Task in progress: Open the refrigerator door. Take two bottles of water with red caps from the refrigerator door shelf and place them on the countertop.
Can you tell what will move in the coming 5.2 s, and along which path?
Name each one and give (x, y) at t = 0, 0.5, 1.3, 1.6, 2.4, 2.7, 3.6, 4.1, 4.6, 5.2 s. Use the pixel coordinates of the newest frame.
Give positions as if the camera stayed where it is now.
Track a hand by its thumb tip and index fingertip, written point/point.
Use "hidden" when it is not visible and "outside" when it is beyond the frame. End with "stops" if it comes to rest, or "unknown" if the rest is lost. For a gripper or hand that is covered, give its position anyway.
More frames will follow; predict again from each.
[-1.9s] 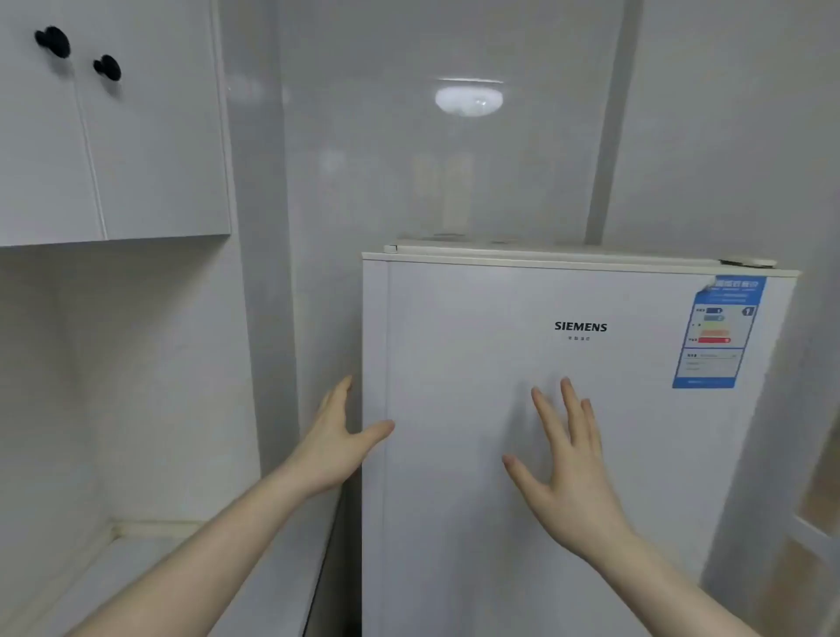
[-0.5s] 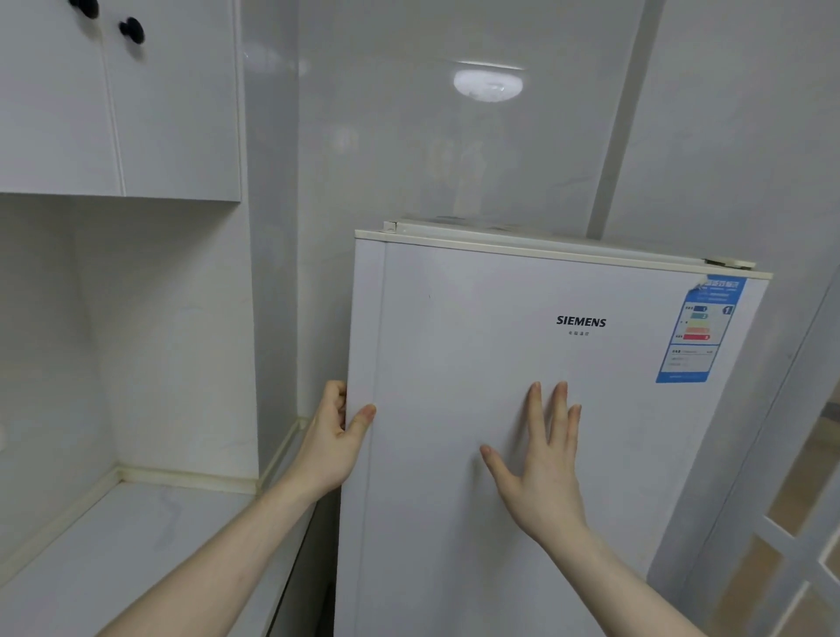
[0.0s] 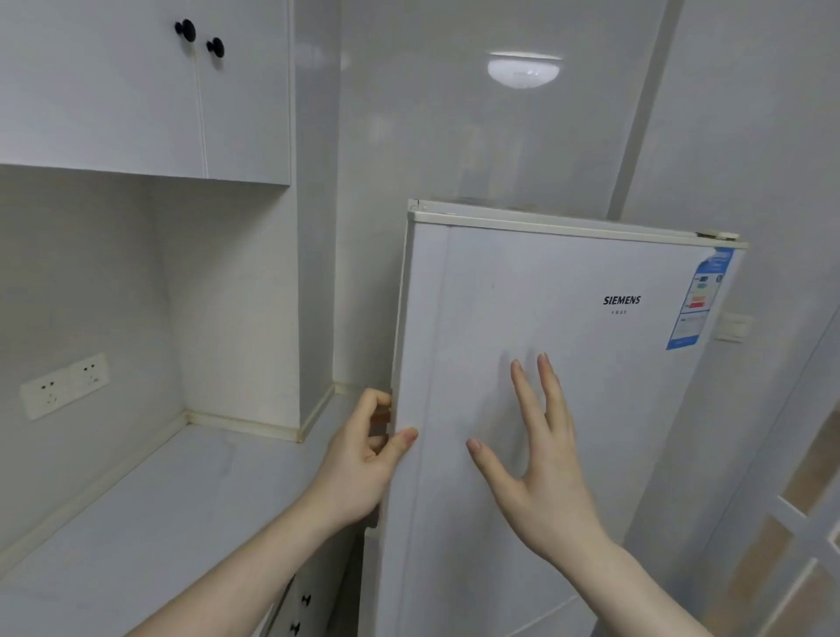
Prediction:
white refrigerator door: (545, 453) (633, 546) outside outside outside outside outside outside hidden hidden
red-capped bottle with red label: hidden hidden hidden hidden hidden hidden (790, 604) (391, 513) outside hidden
red-capped unlabeled bottle: hidden hidden hidden hidden hidden hidden hidden (484, 541) outside hidden
left hand: (413, 429)/(405, 413) outside/(581, 598) outside outside outside/(794, 522) outside/(798, 523) (625, 533)/(621, 450) (412, 521)/(400, 453) outside unknown
right hand: (473, 439)/(518, 359) (614, 630)/(724, 482) outside outside outside outside (671, 584)/(708, 545) (460, 541)/(481, 494) outside unknown

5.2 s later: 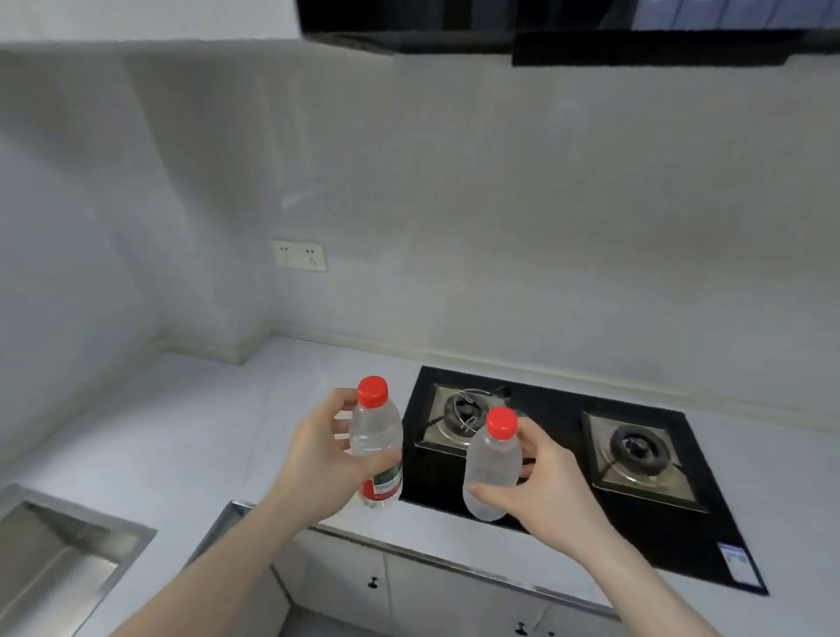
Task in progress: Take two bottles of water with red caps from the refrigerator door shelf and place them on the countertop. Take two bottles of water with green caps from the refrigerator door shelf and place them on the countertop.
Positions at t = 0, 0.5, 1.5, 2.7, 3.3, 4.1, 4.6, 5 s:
red-capped bottle with red label: (377, 443) (182, 455) (89, 471) outside outside outside outside outside
red-capped unlabeled bottle: (493, 465) (283, 438) (177, 427) (81, 416) (42, 409) (20, 413) outside outside
left hand: (397, 455)/(376, 405) (188, 456)/(161, 418) (97, 466)/(84, 452) (0, 428)/outside outside outside outside (3, 439)/(2, 422)
right hand: (468, 495)/(489, 434) (268, 462)/(281, 422) (177, 450)/(185, 429) (87, 427)/(91, 410) (41, 421)/(45, 405) (24, 418)/(19, 407) (39, 408)/(35, 385) (85, 400)/(76, 378)

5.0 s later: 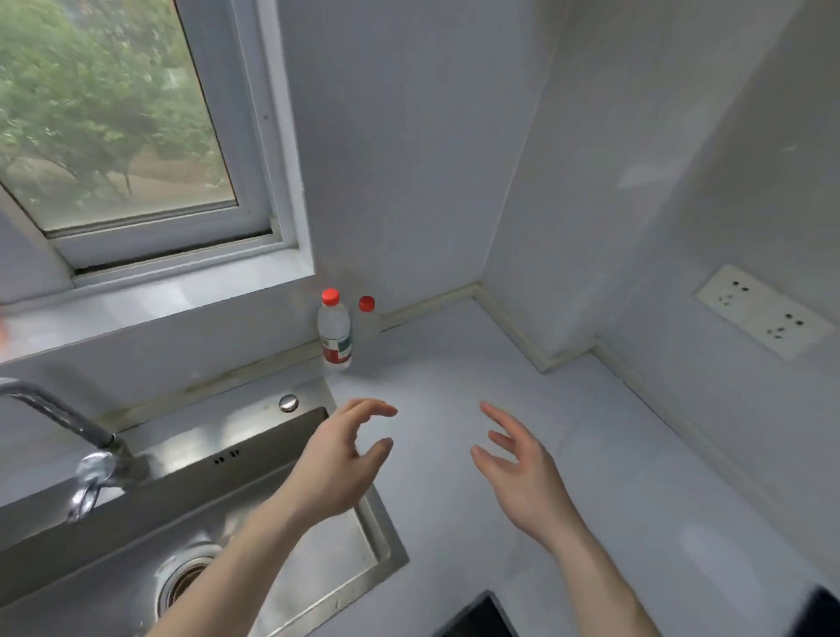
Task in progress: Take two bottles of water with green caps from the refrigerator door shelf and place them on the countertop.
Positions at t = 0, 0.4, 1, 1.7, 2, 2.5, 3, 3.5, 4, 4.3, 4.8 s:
left hand: (390, 438)/(399, 416) (619, 548)/(648, 530) unknown
right hand: (478, 446)/(481, 404) outside/(762, 579) unknown

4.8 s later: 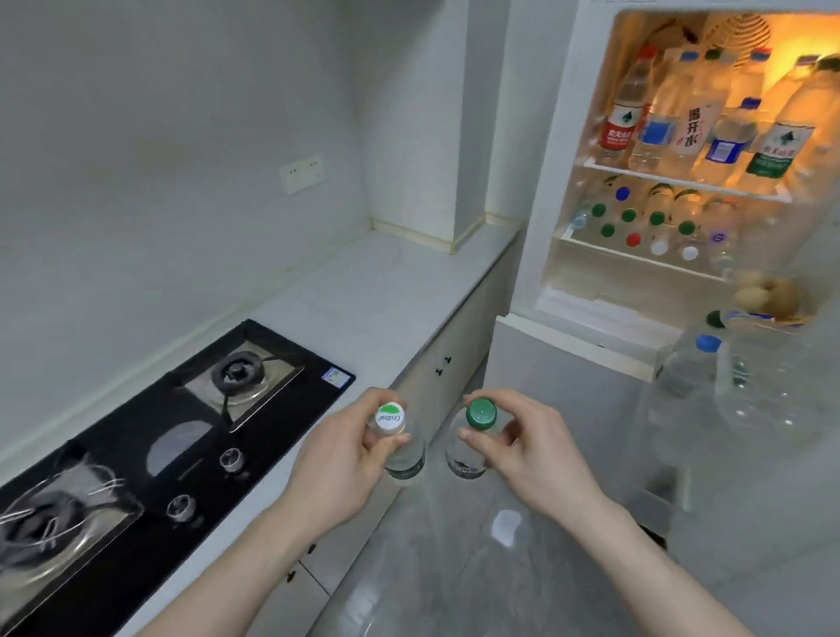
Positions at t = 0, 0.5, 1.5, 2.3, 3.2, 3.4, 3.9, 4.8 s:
bottle with white-and-green cap: (399, 443) outside hidden hidden hidden hidden hidden hidden
green-capped bottle with green-and-white label: (471, 440) (126, 592) outside hidden hidden hidden hidden hidden
left hand: (400, 438)/(399, 415) outside unknown
right hand: (457, 433)/(465, 414) (73, 599)/(60, 581) outside unknown

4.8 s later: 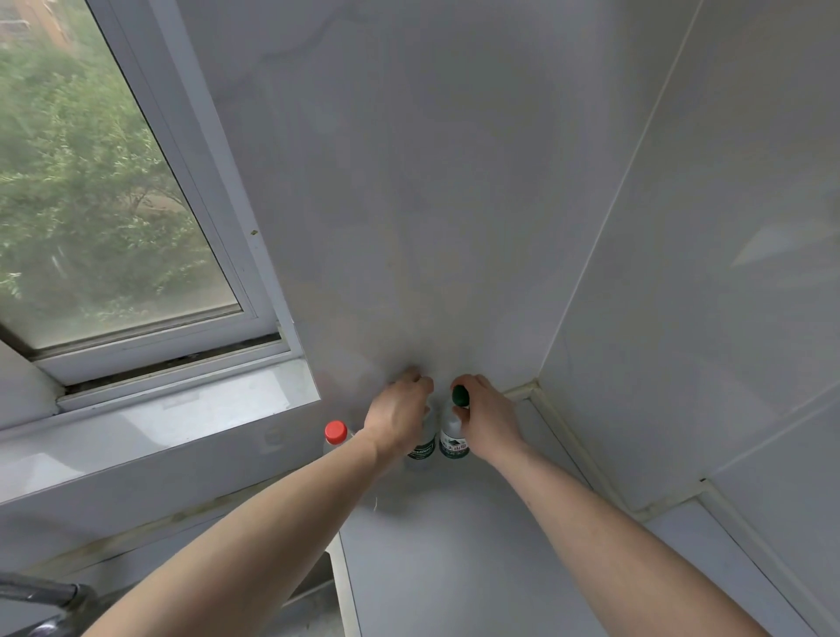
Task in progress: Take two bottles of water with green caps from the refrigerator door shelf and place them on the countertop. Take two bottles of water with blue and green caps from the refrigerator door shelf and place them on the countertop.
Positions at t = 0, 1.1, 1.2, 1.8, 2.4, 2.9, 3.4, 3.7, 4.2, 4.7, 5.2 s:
left hand: (415, 405)/(422, 391) (301, 631)/(324, 584) outside outside unknown
right hand: (460, 406)/(455, 391) outside/(425, 558) outside/(428, 594) outside unknown

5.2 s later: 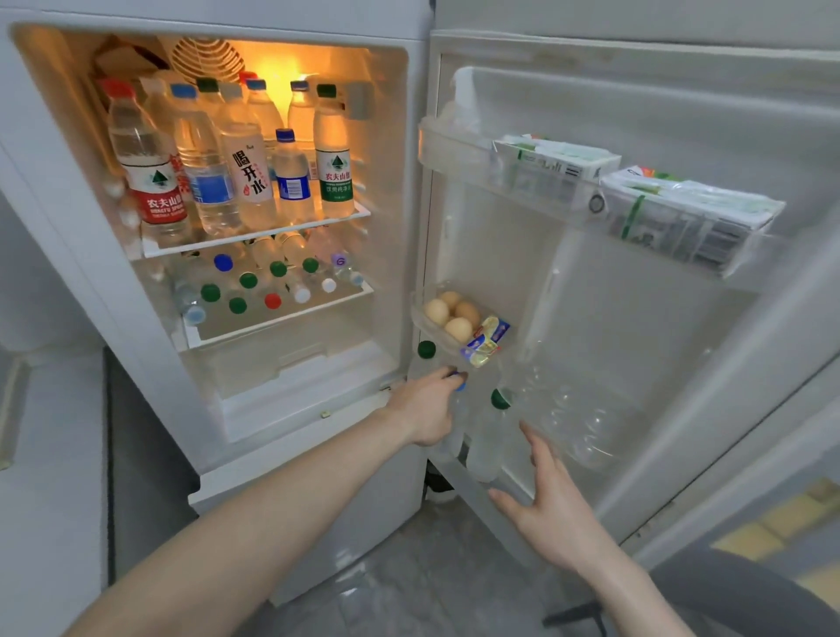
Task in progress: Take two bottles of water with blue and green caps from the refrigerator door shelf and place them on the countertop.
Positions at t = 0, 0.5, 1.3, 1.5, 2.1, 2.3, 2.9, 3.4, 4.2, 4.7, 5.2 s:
blue-capped unlabeled bottle: (454, 412) (459, 419) (461, 413) (444, 416) (363, 532) (355, 619) outside hidden hidden hidden hidden
green-capped unlabeled bottle: (490, 435) (501, 437) (499, 446) (487, 452) (478, 486) (462, 513) outside hidden hidden hidden hidden
left hand: (442, 407)/(463, 372) (457, 401)/(475, 376) (450, 407)/(462, 393) (435, 412)/(446, 391) (363, 528)/(369, 498) (355, 626)/(359, 594) unknown
right hand: (489, 489)/(520, 421) (483, 425)/(516, 403) (482, 442)/(504, 418) (470, 452)/(487, 426) (466, 490)/(458, 451) (447, 520)/(441, 480) outside unknown

